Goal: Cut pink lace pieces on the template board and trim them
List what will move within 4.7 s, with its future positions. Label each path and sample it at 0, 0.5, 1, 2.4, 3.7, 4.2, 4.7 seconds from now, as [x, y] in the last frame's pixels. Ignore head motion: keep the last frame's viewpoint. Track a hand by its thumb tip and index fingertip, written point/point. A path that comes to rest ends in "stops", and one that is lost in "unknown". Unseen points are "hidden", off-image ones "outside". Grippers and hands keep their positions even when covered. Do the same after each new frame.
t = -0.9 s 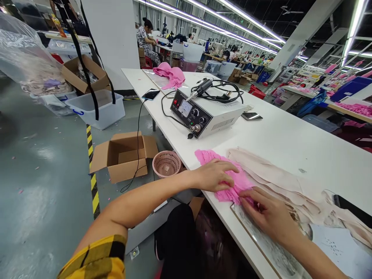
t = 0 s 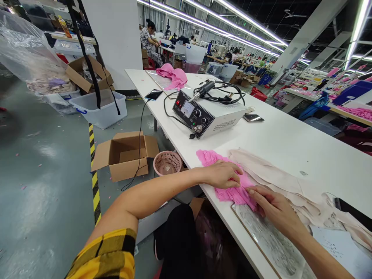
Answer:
stack of pink lace pieces: [234, 186] [235, 182] [235, 182] [233, 180] [231, 176] stops
left hand: [238, 186]/[237, 188] [234, 189]/[236, 190] [234, 192]/[236, 190] [227, 187]/[231, 190] [218, 191]/[233, 195] [216, 186]/[231, 189] [212, 188]/[225, 194]
right hand: [247, 189]/[247, 201] [242, 200]/[239, 199] [245, 193]/[247, 202] [249, 195]/[238, 196] [243, 192]/[239, 194] [246, 189]/[242, 188] [235, 196]/[233, 192]

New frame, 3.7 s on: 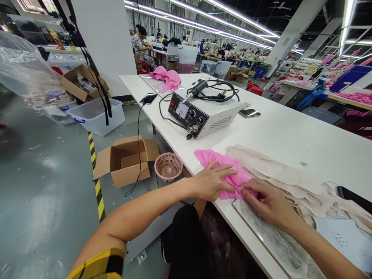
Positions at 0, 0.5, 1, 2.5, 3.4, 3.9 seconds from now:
left hand: [218, 189]/[233, 192] [216, 185]/[232, 187] [212, 187]/[226, 192] [233, 178]/[234, 178] [224, 187]/[222, 188] [223, 188]/[223, 189]
right hand: [243, 189]/[239, 192] [245, 186]/[242, 184] [235, 193]/[233, 189] [243, 183]/[240, 180] [243, 183]/[231, 182] [242, 184]/[231, 183]

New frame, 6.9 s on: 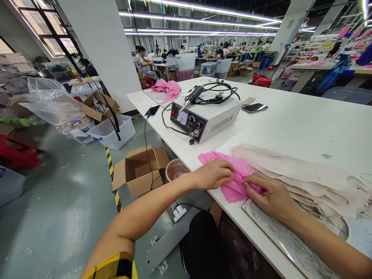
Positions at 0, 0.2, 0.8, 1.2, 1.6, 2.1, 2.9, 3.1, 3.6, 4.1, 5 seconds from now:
left hand: [232, 180]/[232, 183] [240, 176]/[239, 178] [227, 196]/[227, 194] [232, 196]/[230, 198] [233, 198]/[232, 200] [233, 192]/[231, 199] [232, 195]/[232, 198] [230, 203]/[232, 202] [232, 202]/[231, 205] [230, 203]/[230, 206] [234, 185]/[233, 189]
right hand: [246, 183]/[242, 185] [246, 182]/[243, 185] [251, 182]/[244, 170] [251, 182]/[241, 167] [251, 182]/[240, 168] [252, 183]/[242, 180] [250, 186]/[240, 189] [250, 186]/[241, 188] [251, 186]/[241, 188] [251, 185]/[240, 188] [242, 191]/[238, 185]

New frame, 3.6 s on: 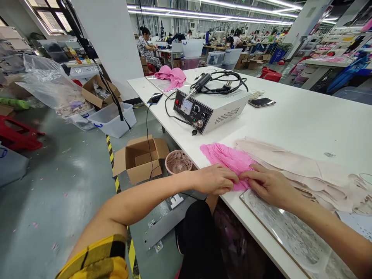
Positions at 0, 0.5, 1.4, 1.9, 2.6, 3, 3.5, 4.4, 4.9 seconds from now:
stack of pink lace pieces: [232, 162] [232, 162] [237, 161] [234, 169] [234, 163] [234, 163] [234, 168] [234, 162] [236, 163]
left hand: [230, 192]/[229, 194] [228, 192]/[228, 195] [234, 175]/[233, 179] [244, 172]/[241, 177] [230, 193]/[226, 195] [229, 185]/[228, 190] [240, 175]/[237, 178] [230, 179]/[230, 183] [233, 176]/[231, 181]
right hand: [250, 177]/[239, 179] [251, 177]/[239, 179] [241, 182]/[238, 176] [239, 180]/[241, 179] [242, 181]/[237, 178] [242, 183]/[238, 178] [239, 184]/[240, 179] [247, 170]/[243, 156] [248, 170]/[243, 162]

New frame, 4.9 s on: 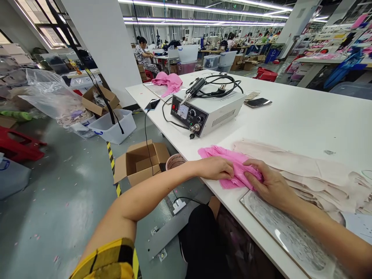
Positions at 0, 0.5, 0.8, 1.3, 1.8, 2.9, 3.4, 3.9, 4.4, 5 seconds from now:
left hand: [232, 180]/[231, 185] [235, 175]/[232, 179] [226, 181]/[227, 183] [226, 186]/[224, 190] [227, 185]/[224, 190] [229, 175]/[228, 180] [231, 176]/[231, 179] [222, 169]/[223, 173] [220, 172]/[221, 175] [208, 195]/[214, 191]
right hand: [246, 172]/[242, 164] [239, 180]/[236, 173] [242, 174]/[239, 173] [243, 175]/[240, 175] [242, 175]/[240, 175] [242, 175]/[240, 175] [241, 172]/[248, 181] [243, 165]/[258, 176] [244, 164]/[253, 175] [293, 230]/[271, 212]

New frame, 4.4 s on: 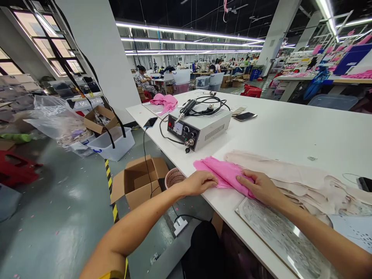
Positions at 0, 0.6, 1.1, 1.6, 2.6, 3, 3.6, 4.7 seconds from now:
left hand: [215, 184]/[217, 187] [205, 207]/[211, 204] [213, 273]/[207, 251] outside outside outside outside unknown
right hand: [236, 175]/[246, 185] [280, 235]/[262, 219] outside unknown

